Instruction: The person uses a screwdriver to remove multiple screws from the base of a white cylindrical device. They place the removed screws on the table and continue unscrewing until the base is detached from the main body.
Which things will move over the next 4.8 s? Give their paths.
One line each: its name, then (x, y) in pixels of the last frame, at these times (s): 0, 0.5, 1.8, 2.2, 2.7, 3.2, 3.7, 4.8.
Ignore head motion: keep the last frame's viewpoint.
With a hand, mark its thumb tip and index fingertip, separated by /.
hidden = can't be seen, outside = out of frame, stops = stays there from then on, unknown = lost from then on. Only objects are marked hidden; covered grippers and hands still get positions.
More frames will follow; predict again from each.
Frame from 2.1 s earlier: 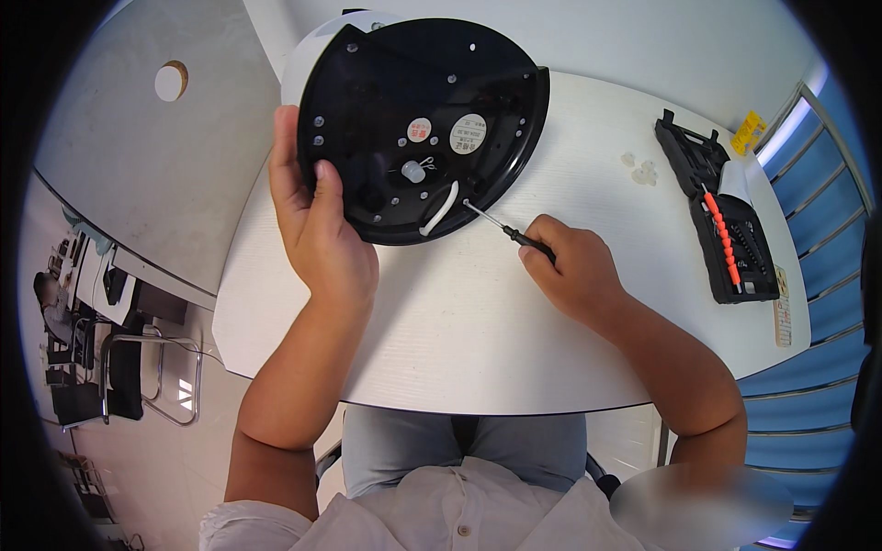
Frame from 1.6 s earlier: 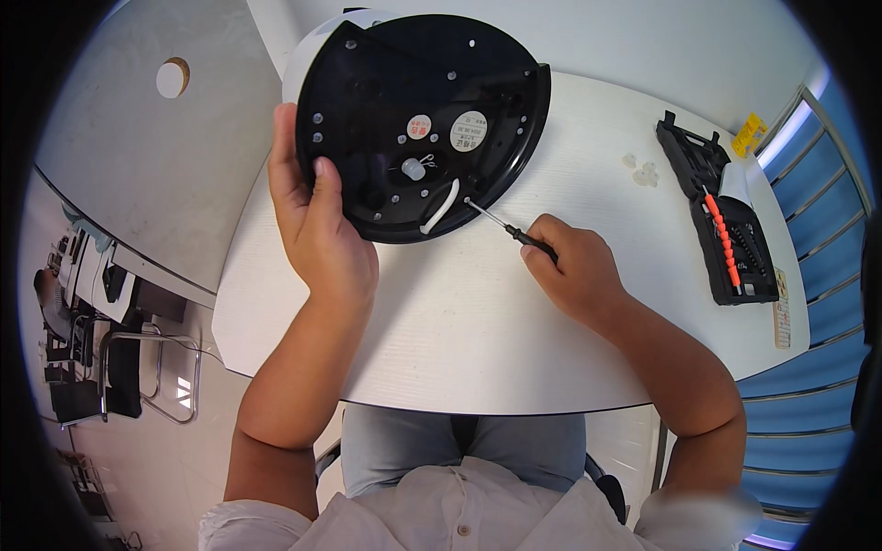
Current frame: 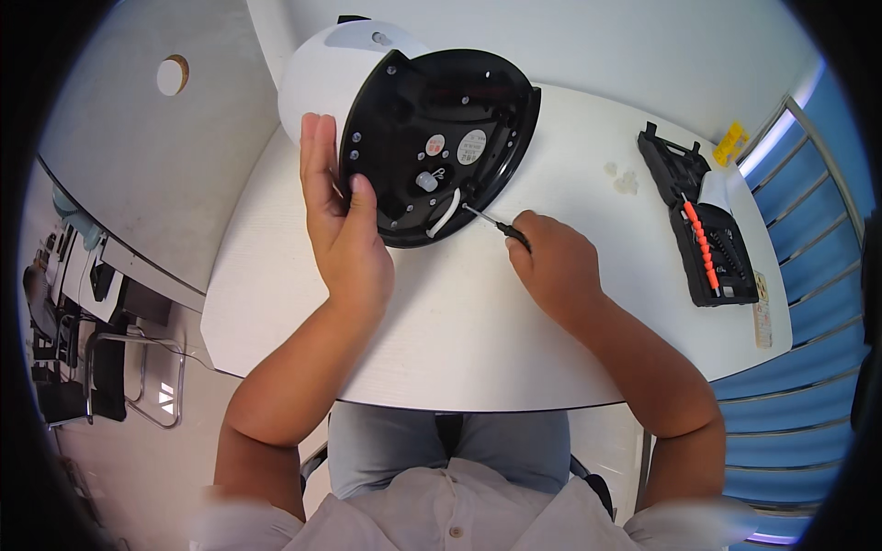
white cylindrical device with black base: (411, 127) (412, 129) (407, 131) (402, 119) (394, 153) (355, 177) (344, 187) (348, 187)
left hand: (352, 159)/(312, 116) (368, 184)/(334, 123) (385, 187)/(354, 121) (321, 115)/(312, 68) (356, 76)/(357, 41) (313, 73)/(320, 31) (295, 81)/(311, 51) (409, 111)/(420, 78)
right hand: (515, 243)/(527, 245) (517, 249)/(525, 251) (516, 250)/(528, 255) (517, 246)/(528, 248) (509, 242)/(517, 238) (503, 238)/(512, 234) (508, 233)/(514, 236) (507, 236)/(513, 246)

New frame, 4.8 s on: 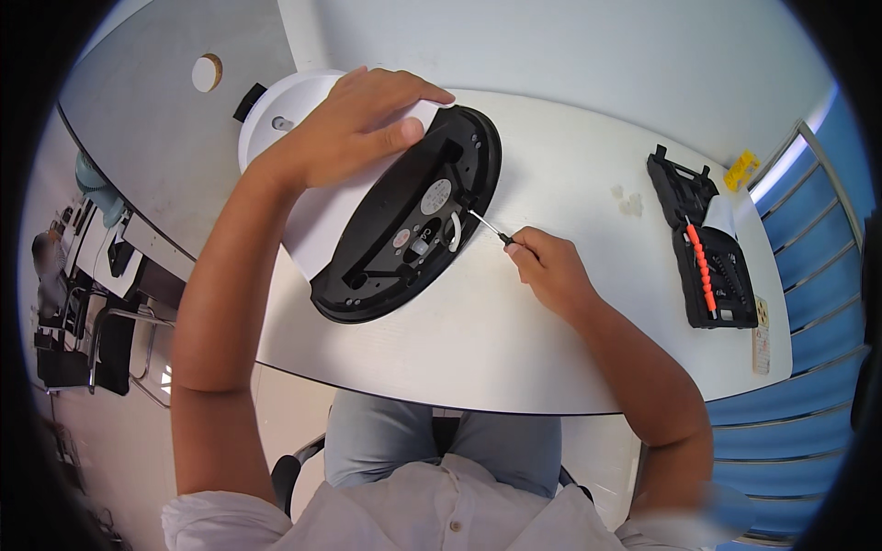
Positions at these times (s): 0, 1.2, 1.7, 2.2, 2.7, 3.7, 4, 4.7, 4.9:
white cylindrical device with black base: (369, 193) (371, 188) (369, 187) (374, 189) (381, 187) (387, 180) stops
black-handled screwdriver: (504, 238) (505, 232) (508, 223) (503, 224) (501, 214) (520, 203) stops
left hand: (426, 132)/(440, 99) (446, 120)/(448, 101) (438, 121)/(445, 101) (430, 117)/(437, 97) (424, 116)/(426, 92) (432, 125)/(441, 88) stops
right hand: (513, 249)/(518, 258) (511, 237)/(524, 265) (510, 231)/(527, 236) (503, 228)/(521, 244) (509, 217)/(522, 228) (525, 210)/(539, 224) (523, 210)/(538, 219) (515, 214)/(532, 225) (523, 205)/(537, 215)

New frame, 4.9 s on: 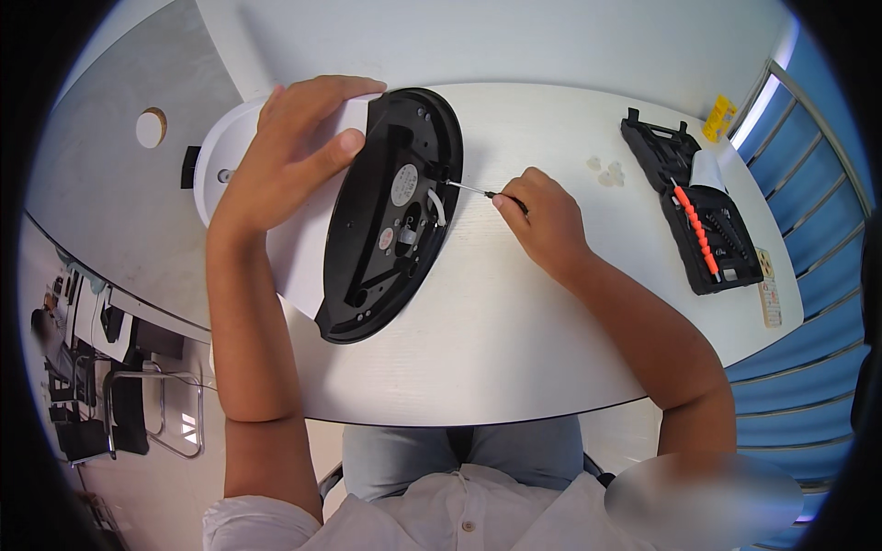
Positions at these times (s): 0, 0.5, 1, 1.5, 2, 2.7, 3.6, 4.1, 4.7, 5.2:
black-handled screwdriver: (492, 194) (495, 196) (492, 201) (507, 195) (505, 199) (468, 181) (567, 110) (496, 134) (488, 139) (483, 124)
left hand: (366, 138)/(372, 96) (366, 139)/(373, 93) (366, 142)/(367, 95) (386, 135)/(377, 89) (380, 138)/(375, 91) (381, 137)/(377, 94) (371, 141)/(373, 94) (369, 140)/(370, 92) unknown
right hand: (494, 199)/(512, 207) (494, 203)/(511, 208) (497, 211)/(510, 211) (514, 204)/(521, 196) (504, 211)/(517, 201) (455, 189)/(464, 179) (564, 131)/(563, 131) (511, 143)/(523, 158) (496, 148)/(512, 157) (496, 133)/(524, 149)

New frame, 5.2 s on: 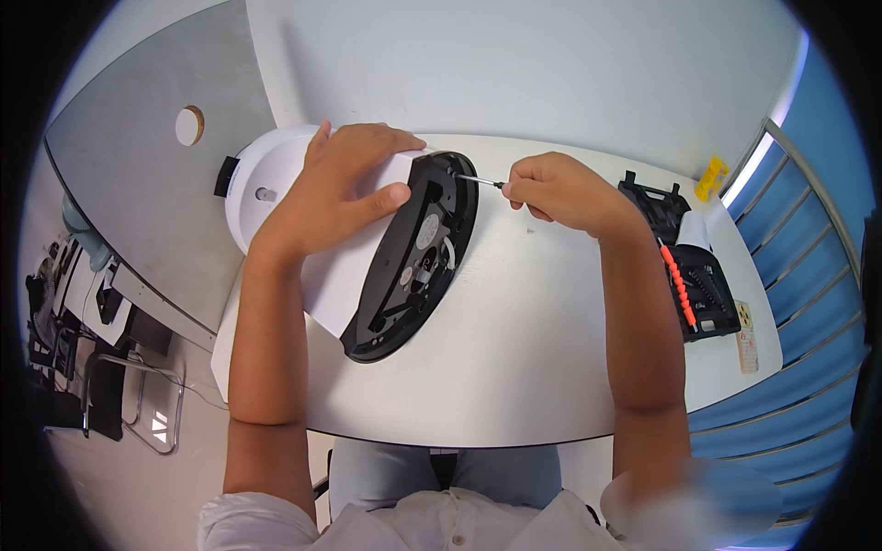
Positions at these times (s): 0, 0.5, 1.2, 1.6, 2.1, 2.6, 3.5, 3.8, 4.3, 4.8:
left hand: (415, 195)/(411, 149) (416, 192)/(409, 144) (407, 197)/(399, 144) stops
right hand: (510, 193)/(533, 210) (503, 190)/(525, 192) (490, 190)/(516, 200) (489, 188)/(514, 205) (489, 195)/(519, 198) (512, 184)/(523, 208) (501, 192)/(524, 201) (499, 199)/(521, 197) (505, 190)/(524, 193) (499, 199)/(515, 196)

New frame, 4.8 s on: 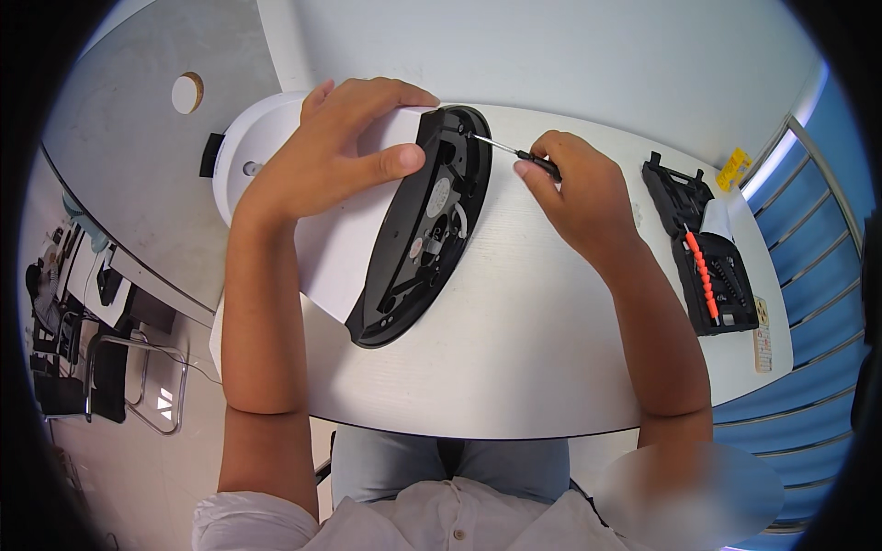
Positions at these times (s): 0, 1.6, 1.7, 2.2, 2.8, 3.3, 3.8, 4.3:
black-handled screwdriver: (524, 156) (511, 161) (506, 161) (483, 162) (564, 182) (578, 138) (529, 140) (519, 146)
right hand: (524, 168)/(542, 165) (485, 157)/(491, 141) (483, 154)/(487, 137) (476, 144)/(483, 143) (560, 196)/(564, 197) (570, 155)/(571, 150) (540, 149)/(547, 153) (528, 152)/(545, 163)

